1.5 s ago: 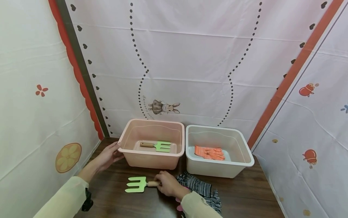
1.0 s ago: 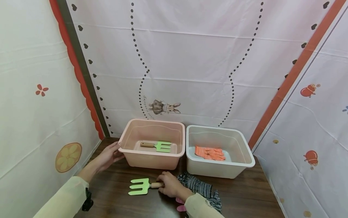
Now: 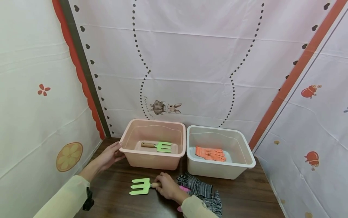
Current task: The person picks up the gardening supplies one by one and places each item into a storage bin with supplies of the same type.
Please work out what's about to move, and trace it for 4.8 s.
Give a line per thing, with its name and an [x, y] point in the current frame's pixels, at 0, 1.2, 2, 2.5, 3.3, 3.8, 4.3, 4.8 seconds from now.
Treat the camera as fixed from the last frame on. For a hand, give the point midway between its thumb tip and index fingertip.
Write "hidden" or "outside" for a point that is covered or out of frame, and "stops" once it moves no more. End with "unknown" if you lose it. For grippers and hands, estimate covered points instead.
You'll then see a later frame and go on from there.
green hand fork with wooden handle: [148, 185] [151, 186] [153, 188] [157, 188] [158, 185] [158, 184] [159, 181] [159, 178]
right hand: [153, 187] [155, 188] [157, 190] [161, 189] [163, 186] [163, 186] [164, 182] [164, 179]

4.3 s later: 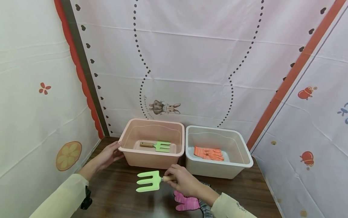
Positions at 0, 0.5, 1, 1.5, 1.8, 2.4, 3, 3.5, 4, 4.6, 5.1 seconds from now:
green hand fork with wooden handle: [158, 180] [158, 177] [160, 172] [161, 169] [162, 167] [163, 162] [162, 160] [162, 157] [163, 155] [161, 152] [162, 148]
right hand: [163, 181] [164, 178] [165, 174] [165, 171] [166, 169] [167, 164] [167, 161] [167, 158] [166, 157] [165, 154] [165, 150]

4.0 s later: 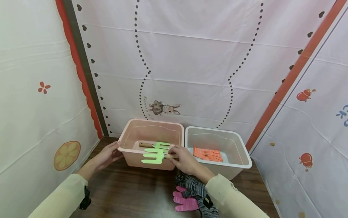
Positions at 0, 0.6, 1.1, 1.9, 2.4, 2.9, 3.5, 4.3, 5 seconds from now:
green hand fork with wooden handle: [162, 156] [161, 152] [162, 148] [162, 145] [160, 145] [160, 145] [160, 146] [159, 146] hidden
right hand: [166, 158] [164, 154] [165, 151] [165, 147] stops

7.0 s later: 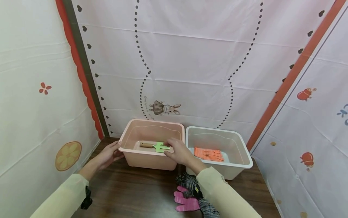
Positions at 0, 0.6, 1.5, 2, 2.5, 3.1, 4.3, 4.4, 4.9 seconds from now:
left hand: [119, 142] [119, 142] [119, 140] [127, 129] [158, 143] [176, 165] [192, 182] stops
right hand: [161, 149] [173, 158] [207, 162] [223, 163] [226, 167] [228, 167] [242, 156] [243, 155] [247, 155]

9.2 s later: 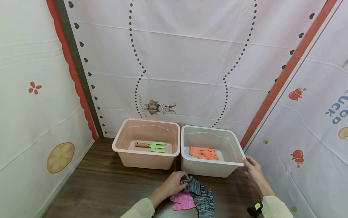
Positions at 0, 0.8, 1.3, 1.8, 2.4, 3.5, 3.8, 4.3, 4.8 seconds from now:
gray and black striped glove: [191, 185] [192, 184] [195, 184] [195, 182] [197, 180] [199, 177] [200, 175] [201, 170] [201, 167]
left hand: [186, 183] [187, 182] [190, 183] [190, 180] [192, 178] [195, 176] [195, 173] [195, 169] [195, 165]

